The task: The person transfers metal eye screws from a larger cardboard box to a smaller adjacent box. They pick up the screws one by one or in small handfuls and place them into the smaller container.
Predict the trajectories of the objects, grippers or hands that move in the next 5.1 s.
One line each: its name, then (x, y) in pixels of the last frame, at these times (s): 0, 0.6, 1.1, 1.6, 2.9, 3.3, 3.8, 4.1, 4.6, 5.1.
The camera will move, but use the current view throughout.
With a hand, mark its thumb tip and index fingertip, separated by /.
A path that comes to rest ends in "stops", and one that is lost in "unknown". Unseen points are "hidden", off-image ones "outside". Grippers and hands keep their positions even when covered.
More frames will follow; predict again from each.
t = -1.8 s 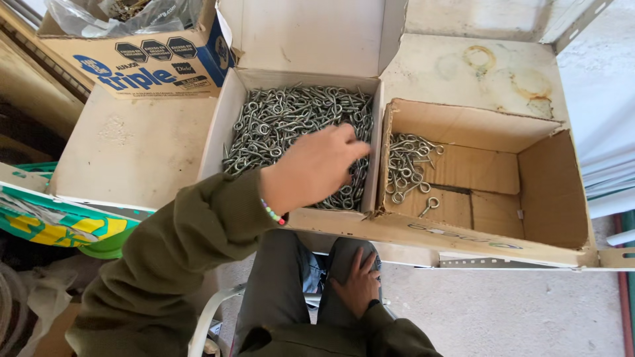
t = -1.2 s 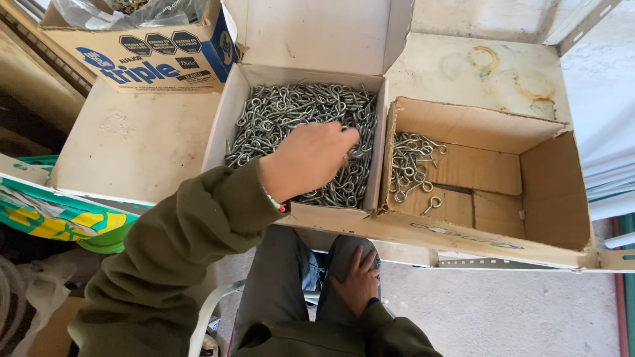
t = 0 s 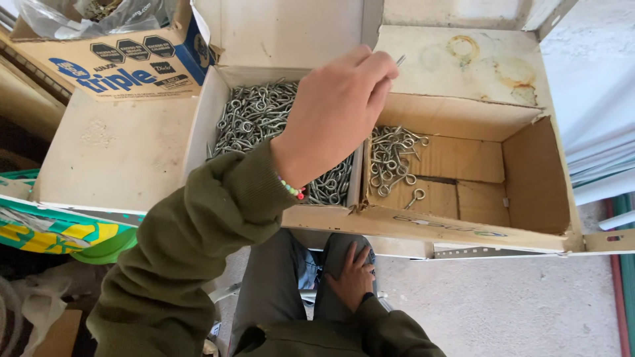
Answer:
metal eye screw: hidden hidden hidden hidden hidden hidden hidden (314, 130) (373, 102) hidden
left hand: (382, 85)/(383, 86) (340, 117)/(337, 120) (296, 144)/(301, 152) (296, 145)/(306, 142) (304, 137)/(302, 137) (308, 131)/(313, 128) (303, 149)/(313, 150) (296, 136)/(307, 132) (380, 120)/(375, 107) (365, 136)/(372, 109)

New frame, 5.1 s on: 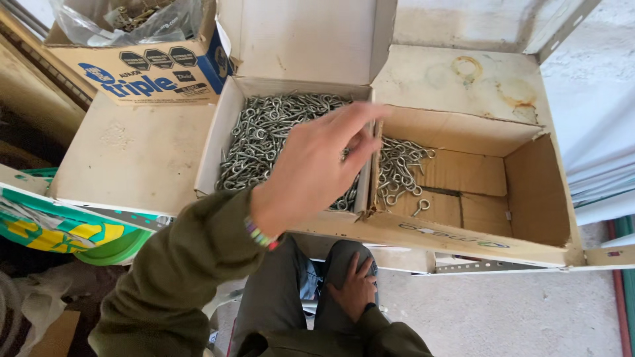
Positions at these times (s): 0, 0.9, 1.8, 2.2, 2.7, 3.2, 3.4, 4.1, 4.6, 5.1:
small bunch of eye screws: hidden hidden hidden hidden hidden (318, 117) (321, 116) (330, 100) (318, 118) (345, 121)
left hand: (375, 144)/(382, 120) (289, 255)/(282, 245) (292, 261)/(277, 231) stops
right hand: (327, 284)/(359, 254) (342, 296)/(336, 278) (329, 128)/(308, 97) (329, 136)/(318, 122) (315, 138)/(307, 97) (319, 135)/(312, 107) (312, 133)/(304, 103) (316, 112)/(315, 103) (316, 126)/(313, 119) (357, 107)/(344, 106)

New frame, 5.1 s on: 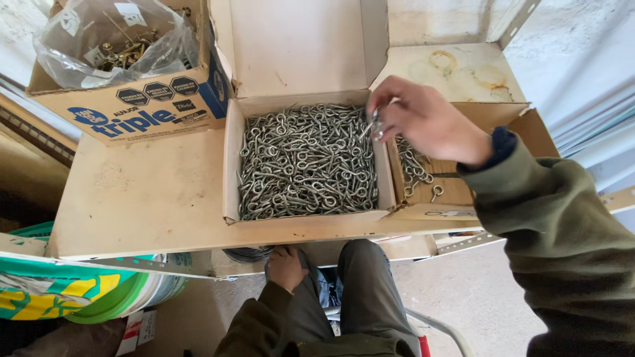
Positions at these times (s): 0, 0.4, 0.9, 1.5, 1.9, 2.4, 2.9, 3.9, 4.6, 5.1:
small bunch of eye screws: (373, 126) (422, 121) (417, 125) (416, 115) hidden hidden hidden hidden hidden hidden
metal eye screw: hidden hidden hidden hidden hidden hidden (336, 149) (340, 154) (427, 116) hidden
right hand: (384, 111)/(368, 112) (427, 114)/(422, 101) (424, 125)/(419, 99) (424, 111)/(410, 109) (399, 113)/(392, 113) (341, 162)/(325, 149) (342, 154)/(340, 149) (349, 152)/(344, 151) (444, 116)/(433, 114) (464, 153)/(461, 141)

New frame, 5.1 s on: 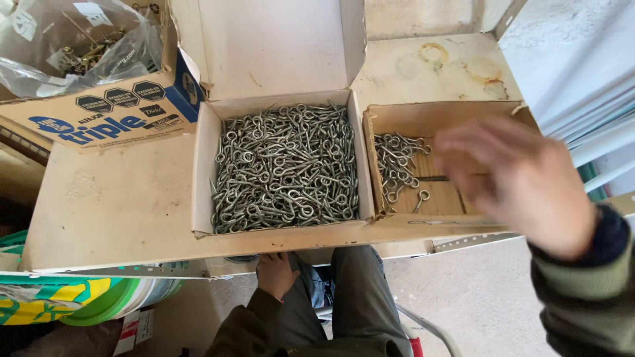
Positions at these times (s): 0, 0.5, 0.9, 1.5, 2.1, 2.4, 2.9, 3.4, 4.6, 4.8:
small brown cardboard box: (460, 168) (462, 164) (464, 170) (467, 184) stops
white lidded box of eye screws: (284, 163) (284, 163) (284, 163) (284, 163) (284, 163) (284, 163) (285, 167) (289, 177) (288, 188) (288, 188)
left hand: (298, 272)/(279, 245) (299, 269)/(277, 249) (299, 267)/(279, 249) (320, 297)/(312, 278) (348, 229)/(337, 213) (331, 223)/(327, 223) (337, 229)/(331, 238) (347, 240)/(336, 251) (310, 181)/(310, 172) (315, 185)/(311, 172)
right hand: (444, 162)/(440, 150) (426, 227)/(424, 213) (422, 225)/(424, 217) (390, 286)/(400, 289) (358, 262)/(348, 252) (357, 264)/(347, 255) (359, 267)/(351, 260) (362, 270)/(354, 262) (338, 272)/(353, 276) (342, 273)/(344, 269)

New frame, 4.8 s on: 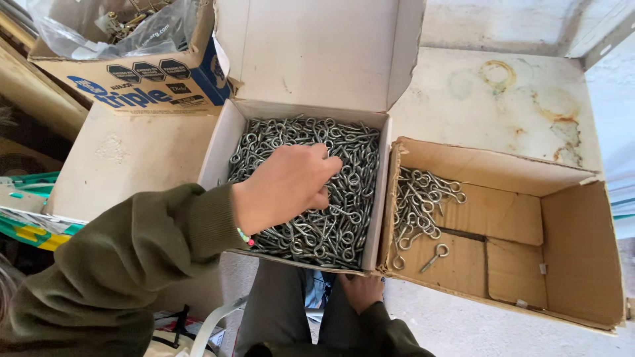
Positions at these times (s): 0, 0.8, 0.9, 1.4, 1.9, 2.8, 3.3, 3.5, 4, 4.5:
small bunch of eye screws: hidden (337, 185) (332, 183) (333, 183) (438, 192) hidden hidden hidden hidden hidden
left hand: (321, 194)/(319, 180) (327, 184)/(325, 186) (330, 181)/(328, 184) (328, 172)/(337, 172) (435, 181)/(438, 182) (421, 180)/(417, 184) (329, 177)/(359, 179) (335, 177)/(344, 187) (322, 171)/(325, 183) (333, 189)/(329, 184)
right hand: (342, 276)/(345, 272) (338, 266)/(362, 260) (338, 266)/(363, 260) (338, 266)/(363, 257) (338, 266)/(362, 258) (338, 266)/(363, 258) (339, 266)/(362, 259) (338, 266)/(362, 262) (338, 267)/(362, 258) (338, 266)/(364, 256)

